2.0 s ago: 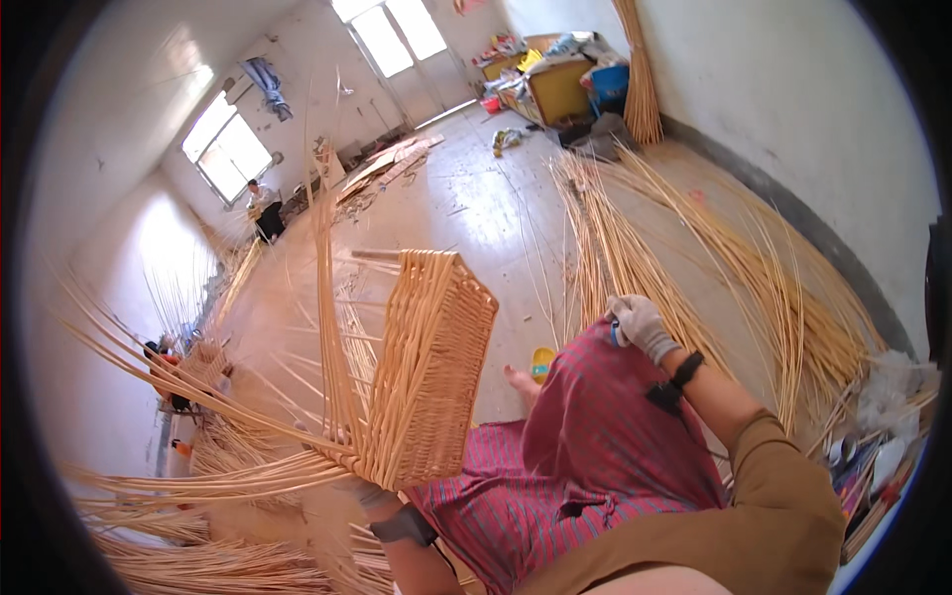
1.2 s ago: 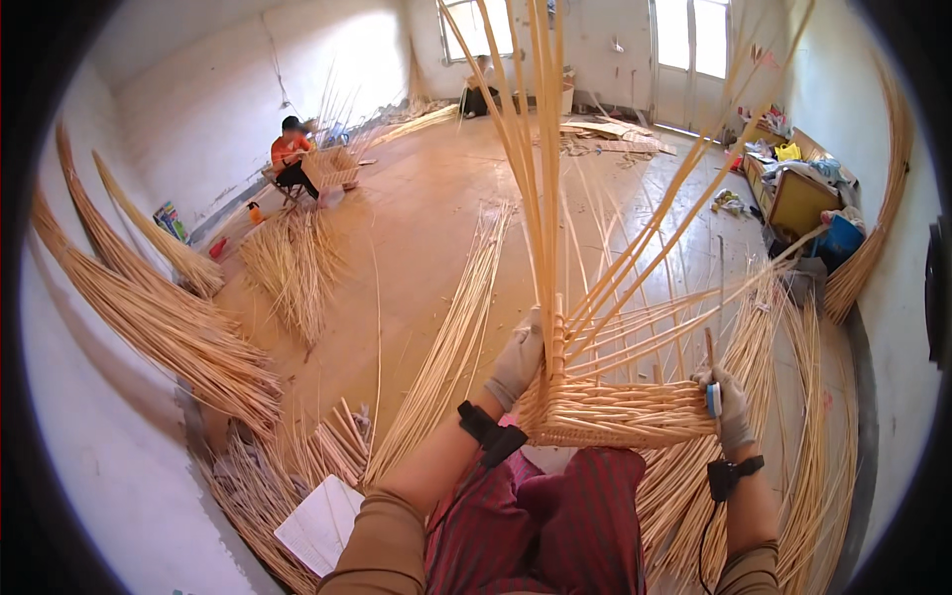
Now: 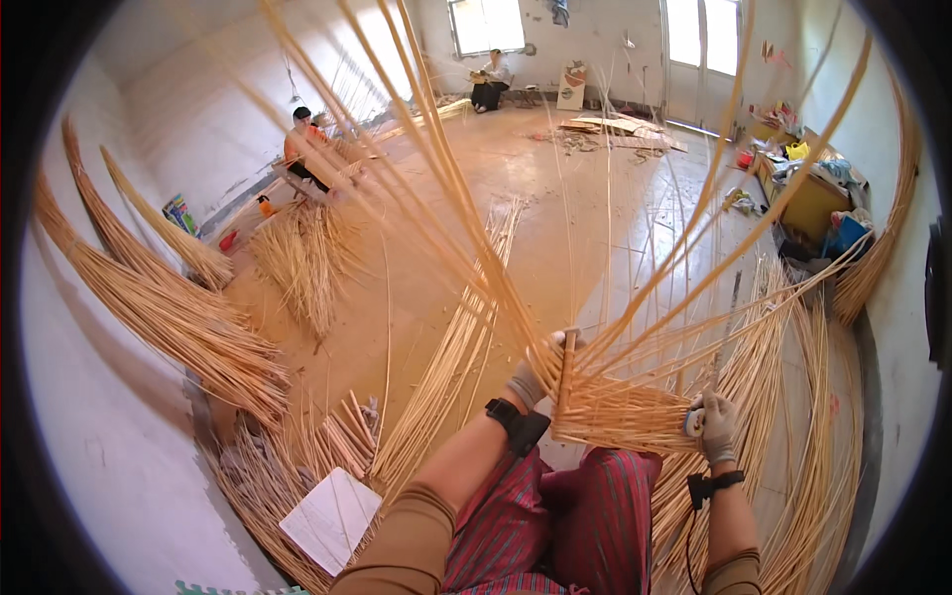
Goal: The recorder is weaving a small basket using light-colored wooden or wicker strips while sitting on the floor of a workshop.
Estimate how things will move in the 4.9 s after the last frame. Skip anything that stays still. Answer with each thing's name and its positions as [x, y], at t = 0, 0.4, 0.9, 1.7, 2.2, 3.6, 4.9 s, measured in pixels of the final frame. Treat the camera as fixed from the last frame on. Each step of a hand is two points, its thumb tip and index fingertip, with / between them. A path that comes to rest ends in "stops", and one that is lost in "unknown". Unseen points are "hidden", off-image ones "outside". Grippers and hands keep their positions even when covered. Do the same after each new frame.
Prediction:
partly woven wicker basket: [625, 412] [618, 421] [612, 424] [586, 430] [572, 470] [553, 454] [567, 459]
blue and white tape measure: [695, 422] [700, 419] [697, 423] [683, 420] [646, 484] [649, 475] [634, 407]
left hand: [557, 330]/[573, 329] [550, 344]/[559, 353] [524, 350]/[541, 350] [416, 322]/[452, 305] [393, 420]/[421, 410] [597, 494]/[612, 447] [468, 404]/[477, 396]
right hand: [709, 391]/[695, 410] [711, 393]/[696, 401] [713, 397]/[692, 406] [700, 383]/[676, 394] [662, 456]/[636, 465] [669, 447]/[648, 446] [623, 408]/[626, 402]

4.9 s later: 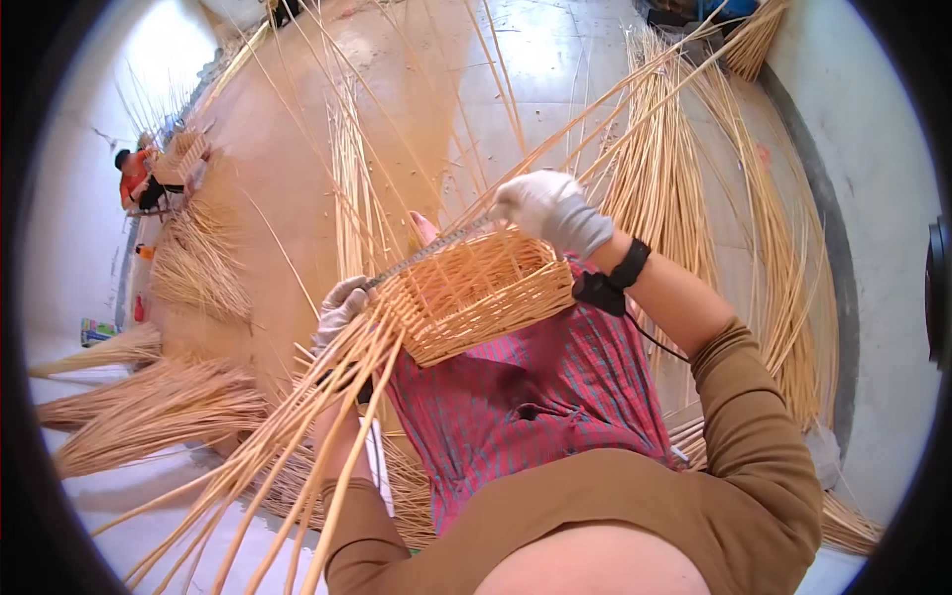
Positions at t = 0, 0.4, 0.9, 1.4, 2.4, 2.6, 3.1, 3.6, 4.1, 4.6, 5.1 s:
blue and white tape measure: [509, 210] [560, 207] [551, 179] [557, 208] [638, 403] stops
left hand: [357, 294]/[362, 280] [356, 292]/[359, 281] [360, 292]/[359, 282] [363, 294]/[361, 283] [432, 361]/[420, 341] [445, 304]/[408, 279] [441, 259]/[418, 249] [444, 308]/[436, 307] [461, 315]/[458, 324] [448, 301]/[455, 321] [450, 301]/[454, 321]
right hand: [502, 216]/[504, 209] [560, 206]/[559, 198] [545, 185]/[543, 172] [567, 221]/[544, 204] [504, 299]/[493, 284] [530, 319]/[520, 310] [384, 205]/[373, 180] [499, 324]/[504, 321] [511, 362]/[500, 351] [441, 241]/[430, 207] [420, 243]/[445, 186]

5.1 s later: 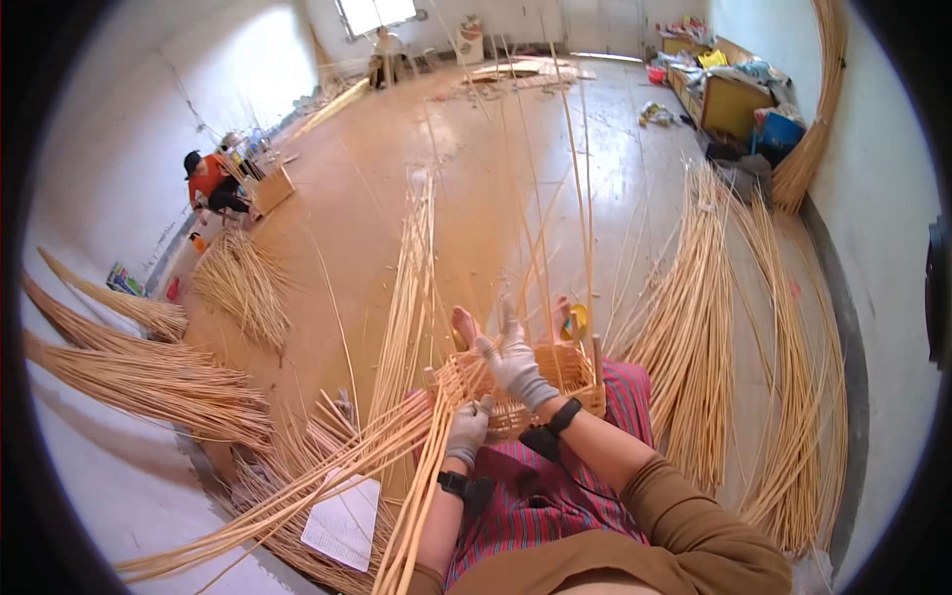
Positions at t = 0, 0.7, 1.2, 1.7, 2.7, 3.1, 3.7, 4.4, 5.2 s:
left hand: [491, 395]/[489, 414] [499, 392]/[480, 405] [536, 416]/[530, 391] [544, 396]/[540, 404] [551, 368]/[524, 367] [552, 368]/[535, 370] [497, 424]/[511, 392] [504, 431]/[515, 394] [424, 455]/[406, 440]
right hand: [482, 339]/[513, 296] [575, 380]/[567, 379] [533, 319]/[528, 303] [600, 396]/[606, 374] [632, 348]/[617, 360] [647, 366]/[629, 370] [556, 405]/[541, 384] [558, 416]/[549, 391] [479, 473]/[475, 464]

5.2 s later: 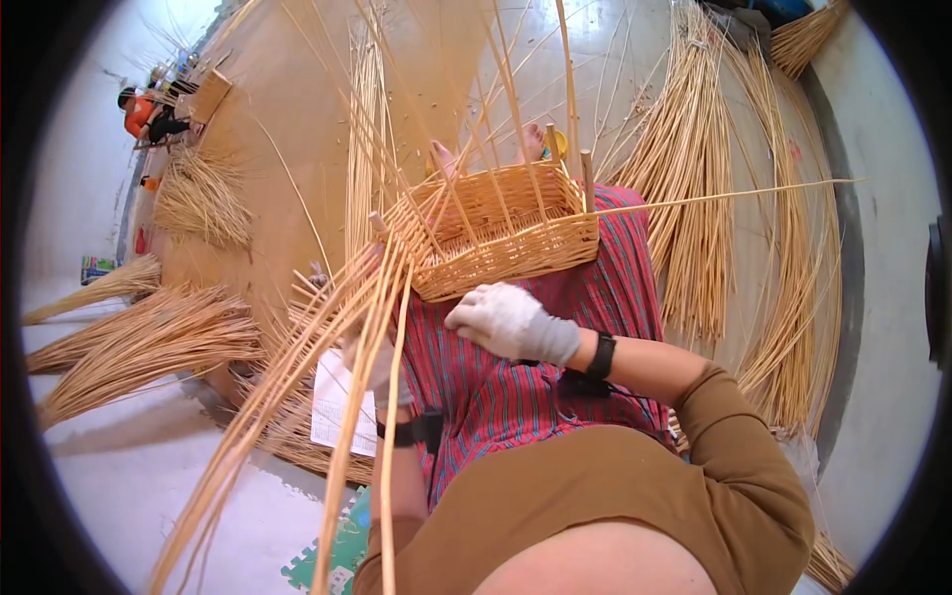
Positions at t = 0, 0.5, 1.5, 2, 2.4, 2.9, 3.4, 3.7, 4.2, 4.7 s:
partly woven wicker basket: [494, 231] [494, 231] [465, 232] [487, 229] [495, 231] [482, 226] [491, 226] [493, 231] stops
left hand: [398, 321]/[376, 307] [416, 321]/[372, 269] [449, 275]/[413, 253] [442, 264]/[411, 248] [432, 270]/[422, 260] [455, 274]/[441, 253] [487, 240]/[484, 250] [494, 215]/[457, 211] [550, 214]/[549, 229] [587, 245]/[566, 187]
right hand: [462, 333]/[456, 323] [400, 455]/[408, 433] [528, 217]/[528, 210] [396, 175]/[384, 132] [399, 184]/[390, 118] [587, 222]/[586, 217] [555, 167]/[552, 144] [593, 209]/[592, 205] [559, 126]/[562, 114] [646, 170]/[651, 165]

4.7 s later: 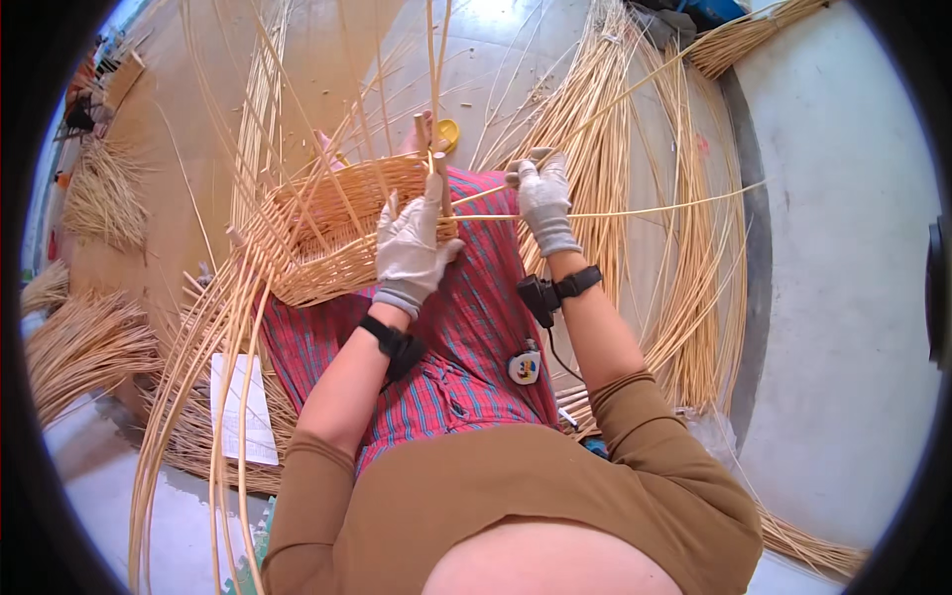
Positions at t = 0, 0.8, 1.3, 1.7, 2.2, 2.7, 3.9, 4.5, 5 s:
partly woven wicker basket: [350, 231] [364, 231] [361, 222] [381, 221] [377, 216] [381, 216] [368, 223] [353, 228] [353, 223]
left hand: [454, 240]/[429, 179] [358, 164]/[365, 155] [325, 281]/[322, 268] [305, 300]/[271, 259] [305, 298]/[274, 256] [306, 296]/[283, 269] [335, 234]/[326, 235] [384, 210]/[382, 231] [309, 275]/[308, 271]
right hand: [526, 160]/[532, 154] [413, 210]/[437, 191] [430, 181]/[451, 155] [272, 190]/[335, 150] [271, 179]/[292, 166] [281, 208]/[274, 184] [431, 212]/[426, 208] [392, 129]/[394, 103] [427, 235]/[417, 192]

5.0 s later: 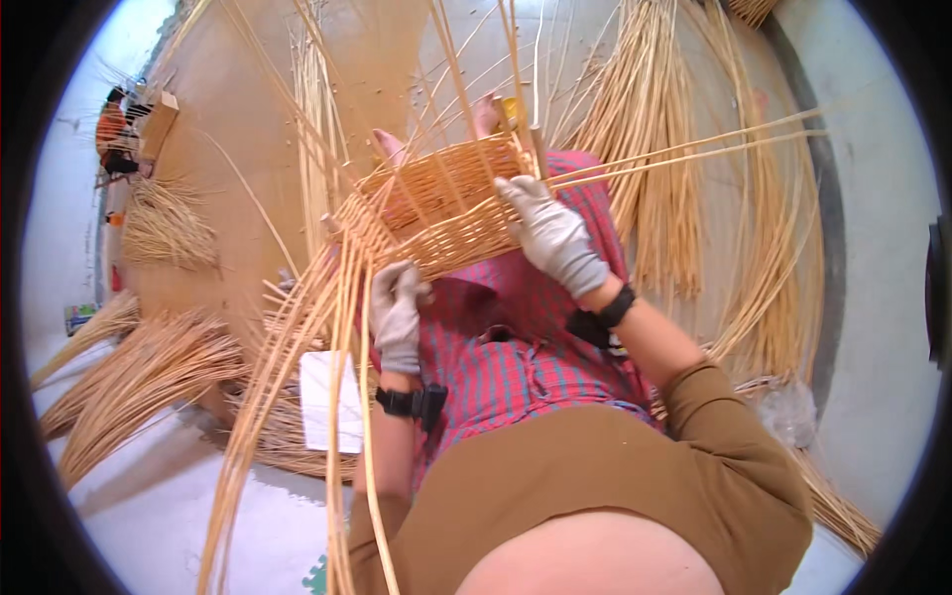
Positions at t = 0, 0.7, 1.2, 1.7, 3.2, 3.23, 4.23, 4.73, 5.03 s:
left hand: [402, 266]/[399, 263] [345, 337]/[340, 332] [347, 350]/[327, 341] [368, 339]/[315, 289] [400, 248]/[368, 238] [397, 247]/[365, 235] [387, 250]/[378, 240] [445, 212]/[446, 227] [447, 214]/[440, 226]
right hand: [517, 215]/[501, 174] [389, 414]/[374, 411] [340, 420]/[318, 418] [377, 447]/[378, 426] [410, 228]/[399, 221] [402, 204]/[394, 193] [506, 177]/[504, 165] [443, 120]/[450, 91] [544, 139]/[546, 119]

